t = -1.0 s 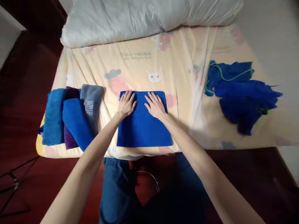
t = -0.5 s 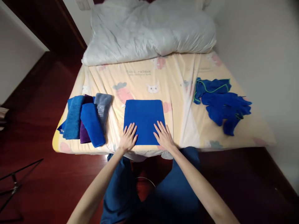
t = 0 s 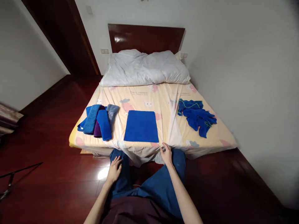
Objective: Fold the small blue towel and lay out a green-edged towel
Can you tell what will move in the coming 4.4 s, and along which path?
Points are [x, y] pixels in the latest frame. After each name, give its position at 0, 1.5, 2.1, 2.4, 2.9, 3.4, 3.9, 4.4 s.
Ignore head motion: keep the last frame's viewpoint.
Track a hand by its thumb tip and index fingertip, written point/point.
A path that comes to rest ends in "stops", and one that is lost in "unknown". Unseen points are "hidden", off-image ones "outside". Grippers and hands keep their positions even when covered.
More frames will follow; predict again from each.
right hand: [162, 147]/[161, 143] [157, 144]/[157, 139] stops

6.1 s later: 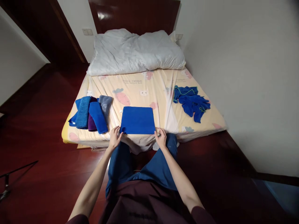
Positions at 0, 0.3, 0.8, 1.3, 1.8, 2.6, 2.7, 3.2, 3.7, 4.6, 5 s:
left hand: [123, 132]/[121, 127] [128, 134]/[130, 129] [126, 135]/[130, 128] [124, 133]/[129, 129] [120, 135]/[123, 133] [121, 132]/[120, 134] [120, 132]/[120, 134] [121, 131]/[120, 134] [121, 131]/[119, 131] [123, 136]/[126, 128] [121, 135]/[126, 128]
right hand: [156, 132]/[156, 128] [151, 136]/[149, 130] [151, 134]/[149, 128] [154, 134]/[150, 129] [158, 136]/[153, 131] [157, 132]/[156, 134] [157, 131]/[156, 134] [156, 131]/[156, 135] [159, 131]/[157, 132] [154, 135]/[152, 129] [156, 135]/[152, 129]

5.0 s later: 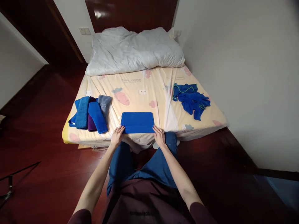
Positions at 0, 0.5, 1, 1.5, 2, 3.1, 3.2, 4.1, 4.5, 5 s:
small blue towel: [137, 123] [137, 127] [138, 128] [137, 128] [137, 128] [137, 128] [138, 128] stops
left hand: [121, 135]/[125, 128] [119, 138]/[123, 131] [120, 132]/[120, 131] [120, 132]/[119, 130] [120, 132]/[119, 131] [128, 137]/[132, 129] [127, 137]/[132, 129] [121, 137]/[127, 131] [120, 136]/[122, 130] [121, 130]/[120, 129]

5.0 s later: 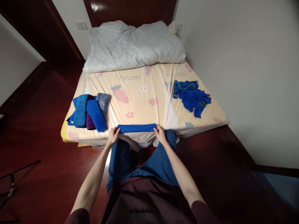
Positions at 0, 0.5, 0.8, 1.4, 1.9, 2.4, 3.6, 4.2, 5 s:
small blue towel: [137, 128] [137, 128] [137, 127] [137, 127] [137, 127] [136, 127] [121, 114] [108, 113] [98, 103]
left hand: [120, 129]/[119, 128] [120, 126]/[120, 126] [120, 125]/[120, 126] [133, 130]/[136, 124] [123, 133]/[124, 126] [127, 130]/[127, 132] [110, 109]/[112, 107] [97, 106]/[98, 103] [108, 116]/[106, 107]
right hand: [154, 128]/[154, 128] [154, 126]/[154, 125] [154, 127]/[155, 125] [143, 130]/[141, 123] [147, 131]/[144, 126] [150, 128]/[148, 122] [132, 127]/[131, 125] [112, 129]/[114, 125] [113, 127]/[118, 117]

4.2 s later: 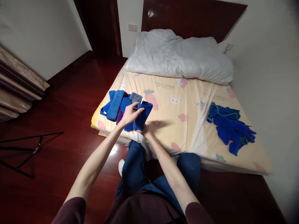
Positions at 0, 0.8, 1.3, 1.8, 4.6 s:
small blue towel: [142, 115] [140, 104] [140, 110] stops
green-edged blue towel: [223, 113] [223, 113] [223, 113] [223, 113] [184, 152]
left hand: [144, 108]/[143, 104] [147, 120]/[149, 111] [143, 126]/[146, 126] [161, 133]/[163, 133] unknown
right hand: [137, 130]/[140, 127] [140, 129]/[147, 121] [187, 168]/[186, 162] [204, 176]/[200, 170] [163, 171]/[158, 172]

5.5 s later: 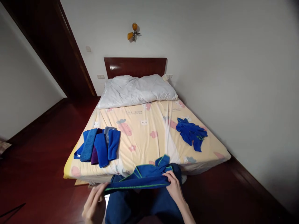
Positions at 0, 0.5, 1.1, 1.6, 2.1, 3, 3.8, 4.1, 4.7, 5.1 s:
green-edged blue towel: [143, 176] [128, 190] [128, 179] [147, 155] [154, 141] [160, 154] [153, 133] [149, 147] stops
left hand: [101, 190]/[110, 183] [81, 186]/[88, 179] [82, 172]/[86, 166] [95, 140]/[96, 140] [111, 122]/[110, 123] [115, 126]/[114, 126] [115, 140]/[118, 136] [120, 166]/[123, 165] [127, 167]/[124, 171] [135, 155]/[135, 150]
right hand: [168, 181]/[162, 175] [173, 188]/[166, 183] [182, 163]/[181, 163] [203, 140]/[202, 140] [210, 126]/[209, 125] [213, 127]/[215, 127] [197, 135]/[195, 134] [189, 157]/[187, 157] [191, 167]/[188, 166] [176, 153]/[174, 149]

